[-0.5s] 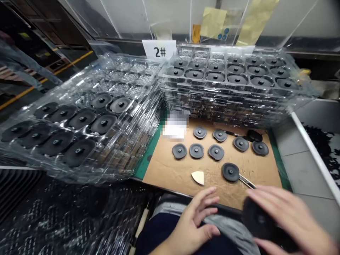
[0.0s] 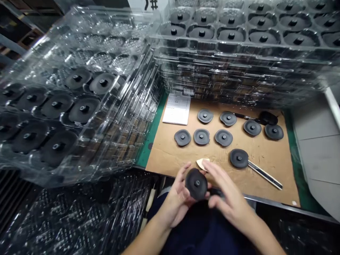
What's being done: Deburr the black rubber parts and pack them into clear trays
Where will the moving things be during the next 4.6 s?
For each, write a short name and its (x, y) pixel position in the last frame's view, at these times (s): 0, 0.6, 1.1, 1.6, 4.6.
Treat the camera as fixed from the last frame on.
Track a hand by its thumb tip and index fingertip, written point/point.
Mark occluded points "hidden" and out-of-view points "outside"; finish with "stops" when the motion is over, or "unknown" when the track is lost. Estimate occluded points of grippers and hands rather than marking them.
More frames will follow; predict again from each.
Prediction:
black rubber disc part: (197, 183) (183, 160) (184, 160) (184, 163) (210, 209)
cream wedge-shaped pad: (202, 164) (200, 159) (188, 169) (187, 174) (214, 188)
left hand: (190, 190)/(190, 164) (181, 164)/(179, 154) (182, 167)/(179, 154) (183, 167)/(179, 154) (201, 220)/(207, 189)
right hand: (205, 194)/(205, 163) (200, 162)/(197, 157) (193, 167)/(187, 164) (195, 166)/(190, 163) (226, 198)/(210, 188)

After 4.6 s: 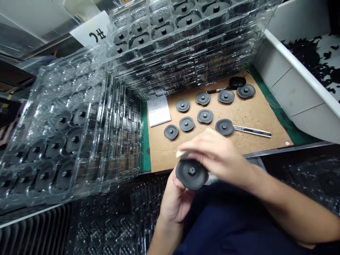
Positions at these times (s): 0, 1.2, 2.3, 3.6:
black rubber disc part: (191, 173) (179, 158) (193, 185) (191, 178)
cream wedge-shaped pad: (182, 154) (171, 168) (189, 163) (192, 147)
left hand: (180, 181)/(190, 161) (183, 171)/(175, 151) (187, 178)/(190, 157) (201, 190)/(166, 154)
right hand: (194, 157)/(180, 156) (186, 171)/(172, 165) (197, 172)/(180, 175) (204, 180)/(197, 170)

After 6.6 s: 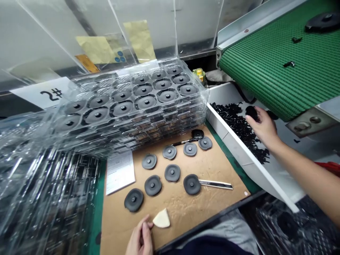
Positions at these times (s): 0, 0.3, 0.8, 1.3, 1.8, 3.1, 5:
black rubber disc part: (252, 113) (235, 183) outside outside outside (134, 242) hidden
cream wedge-shaped pad: (161, 219) (161, 219) (161, 219) (161, 226) (167, 224) (145, 253) hidden
right hand: (247, 118)/(254, 108) (241, 185)/(221, 174) outside (161, 238)/(157, 221) (158, 231)/(161, 222) (144, 246)/(140, 244) outside

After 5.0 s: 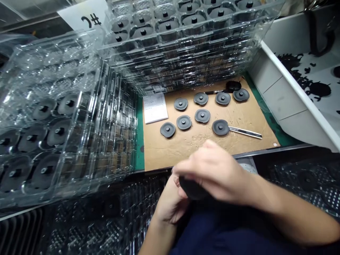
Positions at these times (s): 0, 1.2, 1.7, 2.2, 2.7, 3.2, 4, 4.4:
black rubber disc part: hidden (179, 171) (182, 173) (185, 176) (193, 174) (191, 171) (170, 168) (167, 167)
cream wedge-shaped pad: hidden (188, 182) (200, 172) (208, 165) (195, 159) (192, 162) (187, 169) (204, 164)
right hand: (193, 174)/(179, 173) (195, 183)/(182, 179) (187, 172)/(175, 174) (208, 162)/(201, 161) (197, 163)/(184, 162) (196, 158)/(183, 157) (189, 170)/(174, 169) (199, 163)/(192, 160)

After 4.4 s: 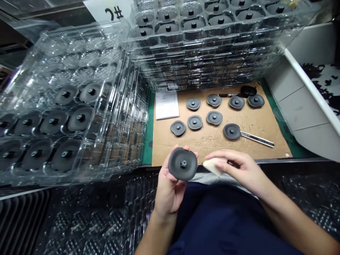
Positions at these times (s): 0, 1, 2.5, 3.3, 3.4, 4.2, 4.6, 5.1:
black rubber disc part: (183, 164) (194, 168) (177, 172) (211, 189) (214, 190) (213, 172) (220, 162) (224, 160)
cream wedge-shaped pad: (214, 166) hidden (193, 149) stops
left hand: (178, 173)/(178, 151) (191, 176)/(189, 151) (178, 180)/(165, 154) (227, 208)/(201, 151) (231, 210)/(206, 152) (226, 194)/(205, 147) (231, 184)/(212, 141) (242, 181)/(219, 136)
right hand: (211, 164)/(203, 161) (213, 173)/(199, 167) (208, 165)/(199, 163) (228, 199)/(214, 183) (233, 202)/(225, 188) (229, 177)/(227, 174) (241, 167)/(245, 162) (238, 166)/(234, 157)

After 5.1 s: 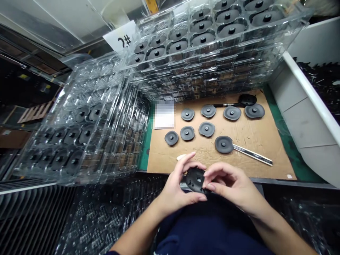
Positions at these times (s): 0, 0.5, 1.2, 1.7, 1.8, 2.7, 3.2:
black rubber disc part: (194, 181) (201, 196) (200, 198) (184, 187) (184, 183) (181, 194) (187, 198)
left hand: (207, 204)/(195, 155) (209, 223)/(206, 162) (204, 223)/(205, 173) (180, 187)/(176, 186) (183, 185)/(179, 184) (177, 207)/(184, 171) (180, 201)/(195, 177)
right hand: (207, 188)/(205, 178) (211, 205)/(212, 197) (215, 196)/(216, 193) (194, 195)/(189, 177) (192, 193)/(187, 179) (193, 202)/(186, 191) (192, 204)/(187, 200)

